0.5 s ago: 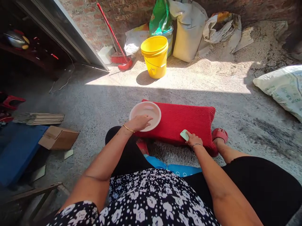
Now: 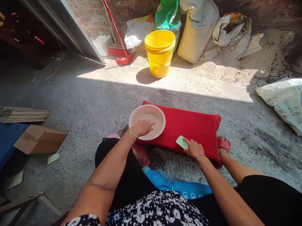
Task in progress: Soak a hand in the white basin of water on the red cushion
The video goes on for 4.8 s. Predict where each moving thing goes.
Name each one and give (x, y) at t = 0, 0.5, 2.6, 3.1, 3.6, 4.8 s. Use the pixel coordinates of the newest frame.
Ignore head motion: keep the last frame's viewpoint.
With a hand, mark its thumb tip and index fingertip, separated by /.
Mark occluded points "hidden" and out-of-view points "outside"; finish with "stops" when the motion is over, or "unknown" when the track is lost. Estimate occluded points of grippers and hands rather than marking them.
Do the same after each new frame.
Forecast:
light green scrub brush: (182, 143) (185, 145) (229, 133) (166, 108) hidden (176, 129)
right hand: (185, 149)/(184, 140) (187, 152)/(187, 142) (221, 131)/(227, 132) (165, 113)/(168, 109) unknown

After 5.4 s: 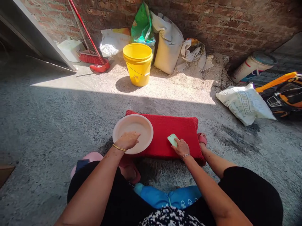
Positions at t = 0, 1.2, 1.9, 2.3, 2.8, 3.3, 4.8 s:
light green scrub brush: (173, 140) (189, 139) (163, 153) (198, 154) (194, 143) (146, 155) (176, 141)
left hand: (138, 142)/(139, 137) (137, 141)/(139, 137) (137, 142)/(139, 137) (138, 142)/(140, 138) (137, 140)/(139, 136) (136, 141)/(138, 137) (130, 139)/(133, 133)
right hand: (173, 145)/(176, 139) (189, 145)/(191, 140) (167, 161)/(164, 152) (200, 157)/(199, 154) (194, 149)/(195, 143) (151, 160)/(149, 152) (176, 147)/(179, 139)

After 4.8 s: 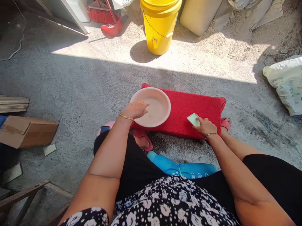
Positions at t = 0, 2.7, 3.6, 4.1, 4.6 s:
light green scrub brush: (194, 120) (220, 143) (214, 142) (176, 102) (182, 110)
left hand: (147, 112)/(149, 106) (105, 141)/(105, 135) (110, 138)/(109, 133) (159, 123)/(158, 122) (157, 124)/(158, 124)
right hand: (193, 126)/(197, 119) (222, 149)/(218, 142) (219, 149)/(215, 141) (176, 109)/(178, 103) unknown

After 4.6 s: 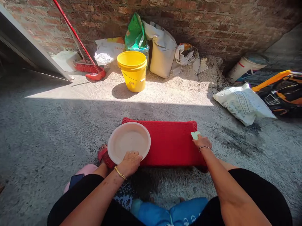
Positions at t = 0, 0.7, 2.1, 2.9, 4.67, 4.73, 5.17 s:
light green scrub brush: (163, 140) (172, 149) (178, 131) (174, 136) hidden (203, 159) (156, 143)
left hand: (138, 162)/(140, 161) (141, 170)/(141, 167) (149, 174)/(149, 175) (149, 180)/(148, 181) (142, 166)/(142, 167) stops

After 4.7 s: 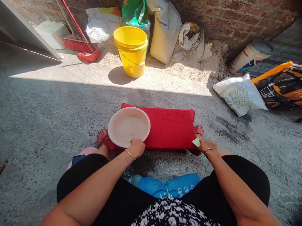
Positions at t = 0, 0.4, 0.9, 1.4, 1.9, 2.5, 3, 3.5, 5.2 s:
light green scrub brush: (197, 143) (154, 128) (187, 124) (161, 113) (172, 114) (172, 114) (154, 139) (187, 141) (168, 137)
left hand: (141, 147)/(141, 148) (142, 147)/(142, 148) (141, 147)/(142, 148) (142, 147)/(142, 148) (142, 148)/(141, 149) (142, 149)/(141, 149) (139, 147)/(140, 147) (142, 148)/(141, 148) (134, 134)/(134, 129)
right hand: (198, 144)/(200, 141) (156, 134)/(157, 128) (187, 129)/(189, 125) (162, 118)/(163, 113) (172, 118)/(174, 114) (173, 119)/(174, 115) (157, 145)/(157, 138) (189, 146)/(188, 142) (170, 144)/(171, 136)

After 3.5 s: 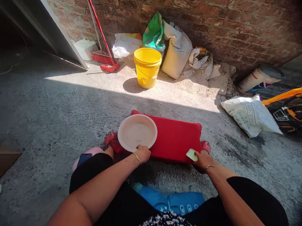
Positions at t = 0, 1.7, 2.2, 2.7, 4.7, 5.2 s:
light green scrub brush: (192, 154) (173, 148) (168, 140) (200, 145) (193, 129) (161, 120)
left hand: (147, 154)/(146, 155) (141, 140)/(141, 136) (138, 145)/(139, 134) (137, 146)/(139, 134) stops
right hand: (194, 160)/(194, 156) (175, 155)/(176, 147) (168, 147)/(171, 141) (195, 148)/(200, 146) (191, 133)/(194, 130) (162, 125)/(164, 121)

